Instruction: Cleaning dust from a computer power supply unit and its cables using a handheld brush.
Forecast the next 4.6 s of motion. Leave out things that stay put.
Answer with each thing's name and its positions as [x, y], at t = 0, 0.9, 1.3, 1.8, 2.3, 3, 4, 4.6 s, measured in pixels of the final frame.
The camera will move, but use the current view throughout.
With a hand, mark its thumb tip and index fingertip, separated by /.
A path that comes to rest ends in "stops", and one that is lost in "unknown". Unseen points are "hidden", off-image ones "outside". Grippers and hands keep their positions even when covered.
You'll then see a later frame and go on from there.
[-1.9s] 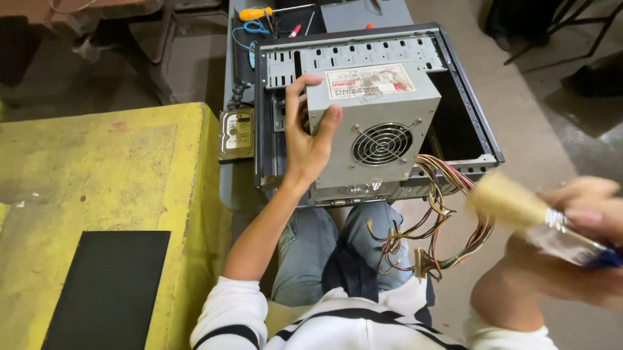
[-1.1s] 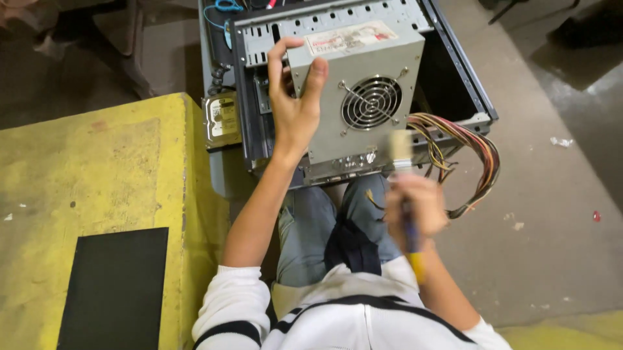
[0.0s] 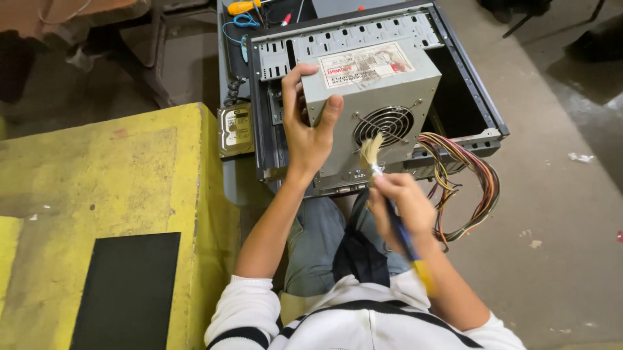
grey power supply unit: [370, 107] [370, 98] [374, 97] [369, 86] [365, 83] [367, 88] [376, 86] [375, 65]
blue and yellow handled brush: [394, 216] [415, 201] [435, 217] [429, 213] [442, 195] [524, 224] [479, 174] [517, 176]
multicoloured power cable bundle: [465, 185] [465, 185] [465, 185] [465, 185] [465, 185] [465, 185] [443, 202] [468, 202]
left hand: [341, 99]/[317, 69] [344, 103]/[314, 68] [345, 102]/[319, 68] [341, 103]/[314, 69] [340, 100]/[310, 68] [342, 123]/[310, 86] [355, 125]/[321, 80] [345, 102]/[311, 50]
right hand: [376, 188]/[378, 182] [388, 175]/[390, 167] [400, 195]/[406, 195] [414, 207]/[416, 188] [437, 189]/[454, 176] [489, 224]/[483, 231] [438, 211]/[443, 174] [459, 208]/[454, 201]

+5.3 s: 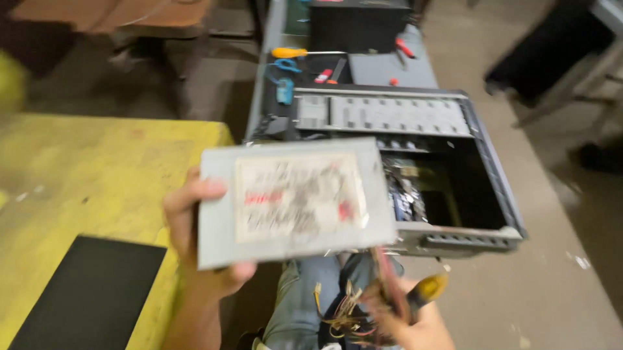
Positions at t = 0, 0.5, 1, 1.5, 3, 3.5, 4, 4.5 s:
grey power supply unit: [297, 202] [175, 200] [174, 183] [201, 170] [235, 169] [244, 165] [233, 166] [231, 161]
blue and yellow handled brush: [421, 295] [255, 304] [216, 277] [331, 249] [252, 271] [260, 261] [263, 270] [258, 268]
multicoloured power cable bundle: [375, 301] [250, 276] [219, 256] [240, 261] [243, 249] [244, 256] [233, 268] [233, 261]
left hand: [252, 270]/[222, 192] [93, 275]/[109, 216] [132, 219]/[154, 166] [161, 191]/[191, 144] [209, 147]/[229, 121] [223, 151]/[222, 132] [208, 221]/[217, 221] [242, 205]/[203, 178]
right hand: [375, 314]/[367, 295] [242, 317]/[249, 301] [204, 292]/[214, 282] [313, 239]/[321, 239] [229, 287]/[246, 259] [237, 274]/[244, 254] [241, 269]/[246, 272] [236, 265]/[243, 269]

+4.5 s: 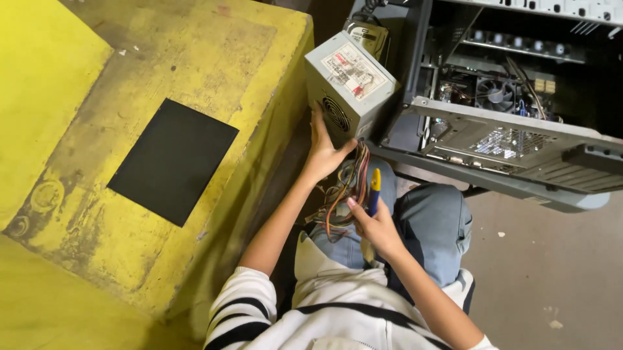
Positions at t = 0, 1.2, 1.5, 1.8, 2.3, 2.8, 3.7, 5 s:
blue and yellow handled brush: [373, 206] [415, 206] [416, 203] [419, 206] [416, 208] [410, 214] [415, 156] [472, 184]
multicoloured power cable bundle: [346, 194] [361, 193] [365, 200] [371, 202] [377, 194] [369, 188] [364, 189] [359, 192]
left hand: [361, 137]/[316, 100] [326, 168]/[314, 158] [347, 139]/[317, 113] [346, 141]/[316, 115] [379, 198]/[377, 193] [391, 178]/[393, 178] [396, 182]/[398, 196] [374, 237]/[364, 236]
right hand: [350, 199]/[355, 204] [392, 194]/[387, 202] [397, 194]/[386, 201] [400, 193]/[391, 201] [399, 193]/[392, 205] [390, 204]/[388, 213] [397, 134]/[406, 155] [447, 168]/[442, 176]

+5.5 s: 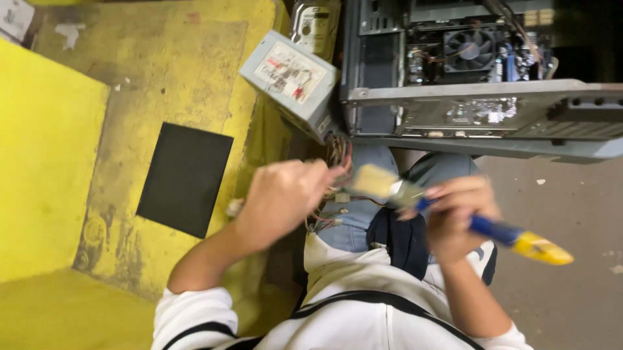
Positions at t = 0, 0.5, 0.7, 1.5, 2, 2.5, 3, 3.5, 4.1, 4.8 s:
blue and yellow handled brush: [462, 219] [404, 188] [419, 200] [374, 179] [368, 182] [462, 184] [480, 267] [428, 279] [478, 272] [546, 312]
multicoloured power cable bundle: [331, 175] [313, 178] [310, 177] [348, 185] [339, 190] [344, 181] [347, 187] [366, 189] [385, 182] [388, 180]
left hand: [337, 172]/[314, 184] [297, 145]/[300, 147] [292, 151]/[299, 154] [365, 231]/[368, 226] [360, 232]/[361, 236] [374, 223]/[368, 218] [362, 193]/[352, 192] [388, 203]/[374, 191] [443, 223]/[426, 198] [445, 221]/[455, 205]
right hand: [449, 211]/[427, 210] [391, 165]/[383, 183] [407, 180]/[394, 196] [357, 176]/[371, 180] [339, 179]/[361, 193] [439, 171]/[430, 186] [446, 248]/[440, 263] [395, 275]/[404, 253] [450, 263]/[443, 252] outside/[552, 313]

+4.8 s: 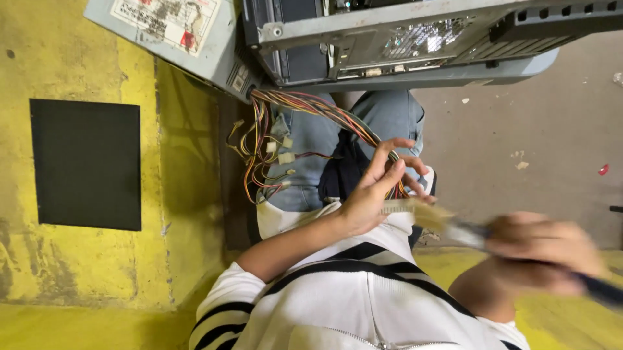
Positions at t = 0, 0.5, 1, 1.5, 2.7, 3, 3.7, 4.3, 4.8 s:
blue and yellow handled brush: [511, 251] [444, 239] [420, 222] [429, 211] [400, 206] [401, 215] [399, 213] [493, 209] [432, 196]
left hand: [403, 165]/[413, 144] [374, 152]/[417, 151] [381, 170]/[410, 156] [378, 236]/[378, 200] [364, 217]/[375, 205] [364, 227]/[379, 202] [383, 234]/[381, 194] [378, 224]/[373, 187] [369, 228]/[370, 185]
right hand: [562, 291]/[516, 250] [417, 220]/[413, 226] [400, 244]/[415, 232] [412, 216]/[414, 242] [381, 216]/[408, 233] [378, 225]/[408, 237] [381, 221]/[389, 216] [521, 233]/[460, 205] [389, 189]/[426, 188]

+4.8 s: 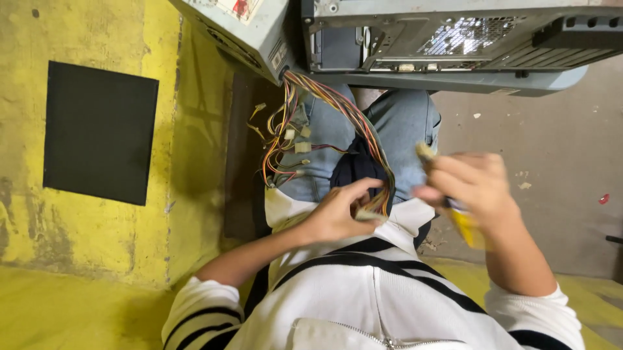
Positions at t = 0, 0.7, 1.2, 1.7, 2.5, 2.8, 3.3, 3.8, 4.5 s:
blue and yellow handled brush: [450, 199] [410, 146] [385, 128] [365, 125] [384, 111] [333, 95] [377, 122] [408, 155] [314, 91]
multicoloured power cable bundle: [352, 126] [343, 125] [336, 124] [329, 122] [336, 126] [342, 131] [340, 120] [349, 119] [348, 134]
left hand: [377, 227]/[382, 185] [356, 227]/[363, 206] [345, 227]/[358, 204] [351, 231]/[352, 216] [367, 231]/[357, 215] [371, 230]/[363, 212] [370, 229]/[363, 213] [374, 230]/[376, 211] [372, 232]/[380, 204]
right hand: [407, 188]/[443, 190] [379, 133]/[406, 136] [345, 131]/[374, 130] [330, 128]/[357, 120] [361, 112]/[363, 116] [323, 97]/[333, 95] [376, 126]/[371, 125] [385, 143]/[387, 163] [297, 91]/[302, 84]

